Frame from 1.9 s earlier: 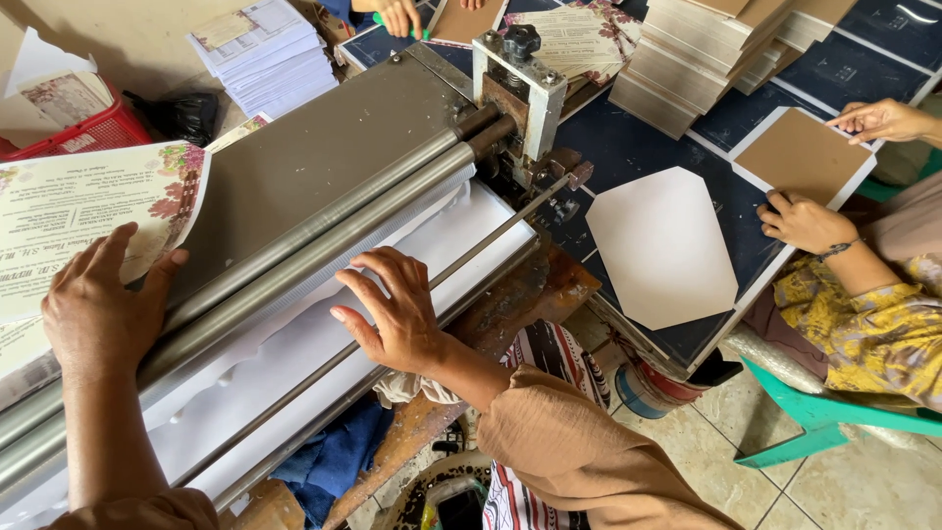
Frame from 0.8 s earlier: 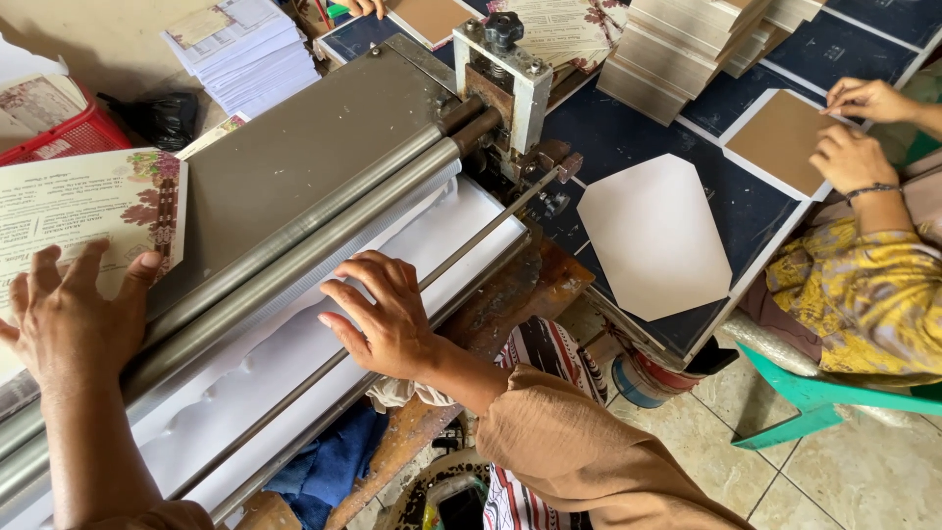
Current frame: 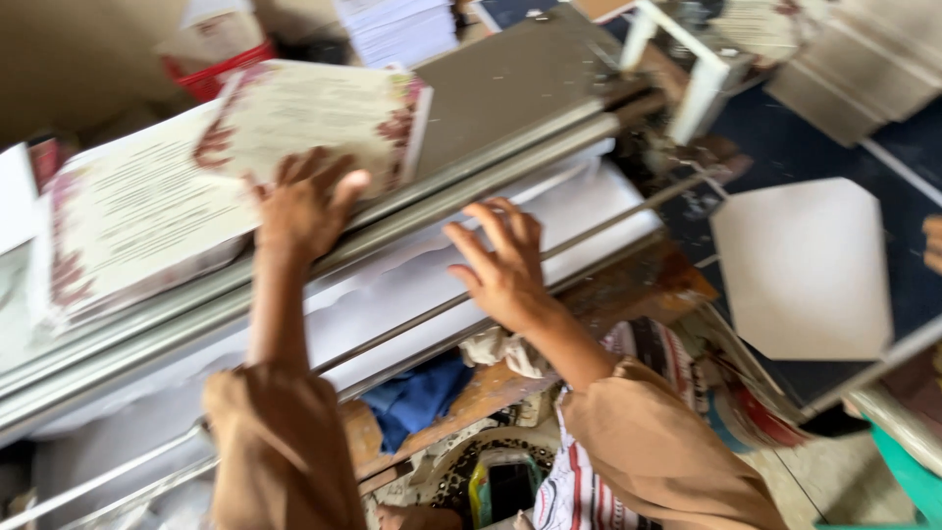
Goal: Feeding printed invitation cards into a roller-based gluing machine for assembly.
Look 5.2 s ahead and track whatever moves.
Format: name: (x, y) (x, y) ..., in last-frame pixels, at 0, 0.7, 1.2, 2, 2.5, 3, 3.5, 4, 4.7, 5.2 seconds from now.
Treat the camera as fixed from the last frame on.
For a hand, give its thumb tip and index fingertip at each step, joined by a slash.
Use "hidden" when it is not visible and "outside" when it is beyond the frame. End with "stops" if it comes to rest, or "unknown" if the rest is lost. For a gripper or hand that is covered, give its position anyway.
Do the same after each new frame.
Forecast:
floral printed invitation card: (313, 125) (415, 217) (653, 146) (810, 265) stops
floral printed invitation card: (147, 206) (147, 206) (138, 211) (354, 160) (417, 146) (388, 60) (347, 171) (438, 133) (416, 155) (356, 151)
left hand: (366, 174)/(355, 156) (322, 170)/(305, 156) (269, 189)/(223, 168) (452, 221)/(450, 166) (503, 212)/(504, 155) (298, 192)/(332, 161) (448, 223)/(436, 166) (525, 191)/(525, 144) (503, 237)/(506, 182) (423, 188)/(404, 156)
right hand: (449, 260)/(447, 227) (509, 247)/(499, 246) (727, 234)/(763, 217) (775, 274)/(737, 272) (731, 273)/(702, 261) (692, 272)/(676, 260) (693, 273)/(676, 260) (691, 273)/(671, 259) (656, 277)/(648, 262) (529, 195)/(538, 182)

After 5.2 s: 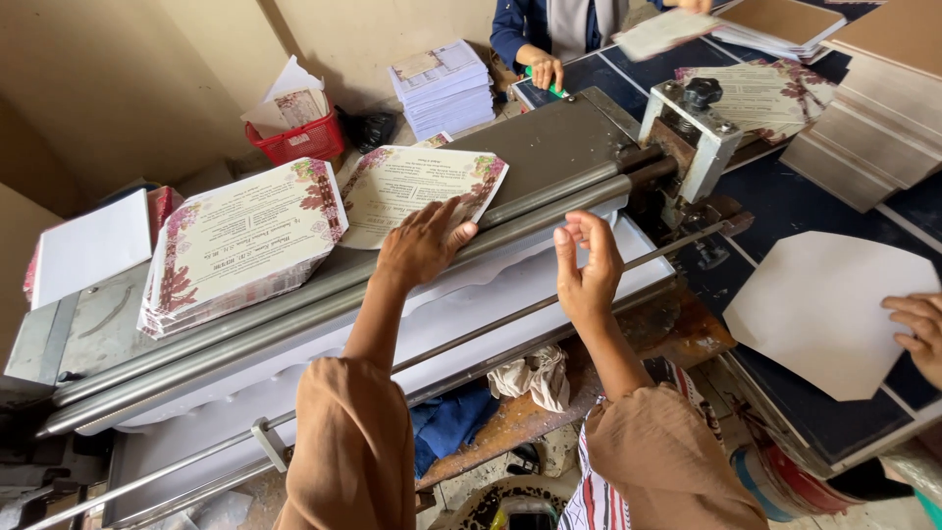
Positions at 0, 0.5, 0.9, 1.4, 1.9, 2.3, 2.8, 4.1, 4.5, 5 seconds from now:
floral printed invitation card: (421, 194) (416, 178) (411, 176) (472, 234) (646, 200) (813, 271) (794, 304) stops
floral printed invitation card: (247, 236) (247, 236) (247, 236) (247, 236) (246, 234) (246, 233) (247, 232) (453, 206) (475, 196) (496, 197)
left hand: (473, 225)/(458, 201) (434, 192)/(418, 194) (430, 195)/(419, 200) (413, 199)/(405, 192) (338, 241)/(308, 218) (341, 233)/(321, 227) (337, 224)/(317, 226) (510, 260)/(526, 209) (532, 253)/(549, 202) (561, 261)/(569, 218)
right hand: (562, 230)/(570, 220) (524, 253)/(537, 240) (515, 260)/(525, 240) (542, 269)/(535, 268) (730, 259)/(780, 237) (825, 352)/(842, 359) (812, 307)/(849, 312) (585, 315)/(597, 294) (581, 314)/(591, 295) (577, 315)/(584, 298)

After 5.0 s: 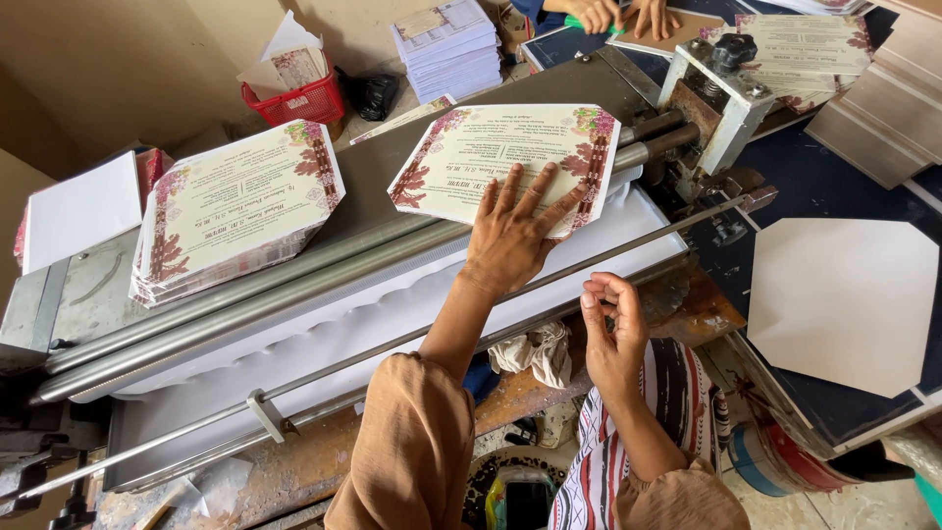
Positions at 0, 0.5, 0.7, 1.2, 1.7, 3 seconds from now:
floral printed invitation card: (505, 166) (506, 165) (509, 162) (520, 163) (487, 169) (462, 188)
left hand: (571, 238)/(582, 192) (577, 235)/(588, 189) (581, 235)/(592, 190) (591, 239)/(601, 200) (544, 241)/(559, 205) (439, 159)/(450, 187)
right hand: (587, 295)/(595, 277) (585, 296)/(590, 279) (584, 295)/(588, 279) (584, 297)/(588, 282) (585, 299)/(586, 283) (543, 257)/(550, 230)

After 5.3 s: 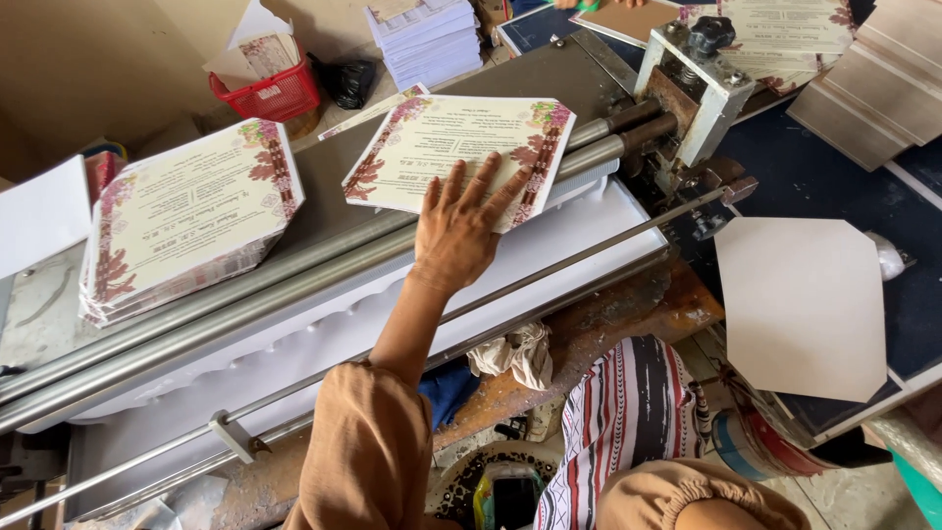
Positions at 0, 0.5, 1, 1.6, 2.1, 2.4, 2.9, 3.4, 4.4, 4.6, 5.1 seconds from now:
floral printed invitation card: (459, 156) (470, 161) (468, 162) (394, 138) (403, 141) (432, 198) (510, 256) (851, 287) (798, 328) stops
floral printed invitation card: (194, 209) (194, 209) (194, 209) (194, 209) (194, 209) (194, 209) (185, 217) (184, 217) (363, 161) (343, 145) (356, 143)
left hand: (495, 230)/(527, 172) (498, 238)/(534, 179) (480, 247)/(521, 188) (439, 175)/(409, 143) (401, 165)/(408, 173) (382, 185)/(371, 174) (305, 217)/(274, 200) (299, 203)/(281, 204) (437, 220)/(420, 181) (412, 176)/(383, 159) (397, 161)/(377, 162)

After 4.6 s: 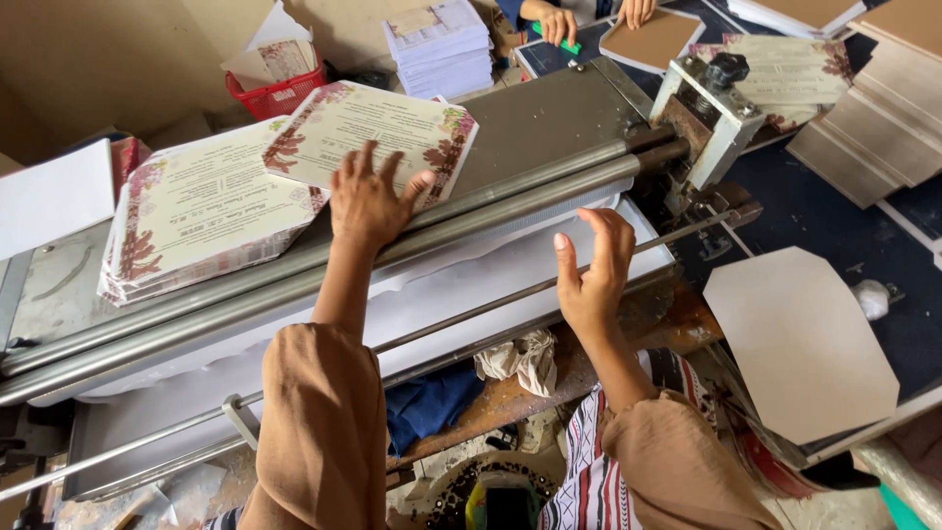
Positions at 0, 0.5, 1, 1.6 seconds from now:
floral printed invitation card: (371, 143) (383, 143) (382, 141) (404, 144)
left hand: (435, 177)/(405, 160) (420, 162)/(399, 163) (404, 164)/(387, 167) (413, 176)/(396, 187)
right hand: (562, 229)/(580, 207) (527, 248)/(548, 222) (511, 260)/(530, 230) (510, 256)/(525, 232)

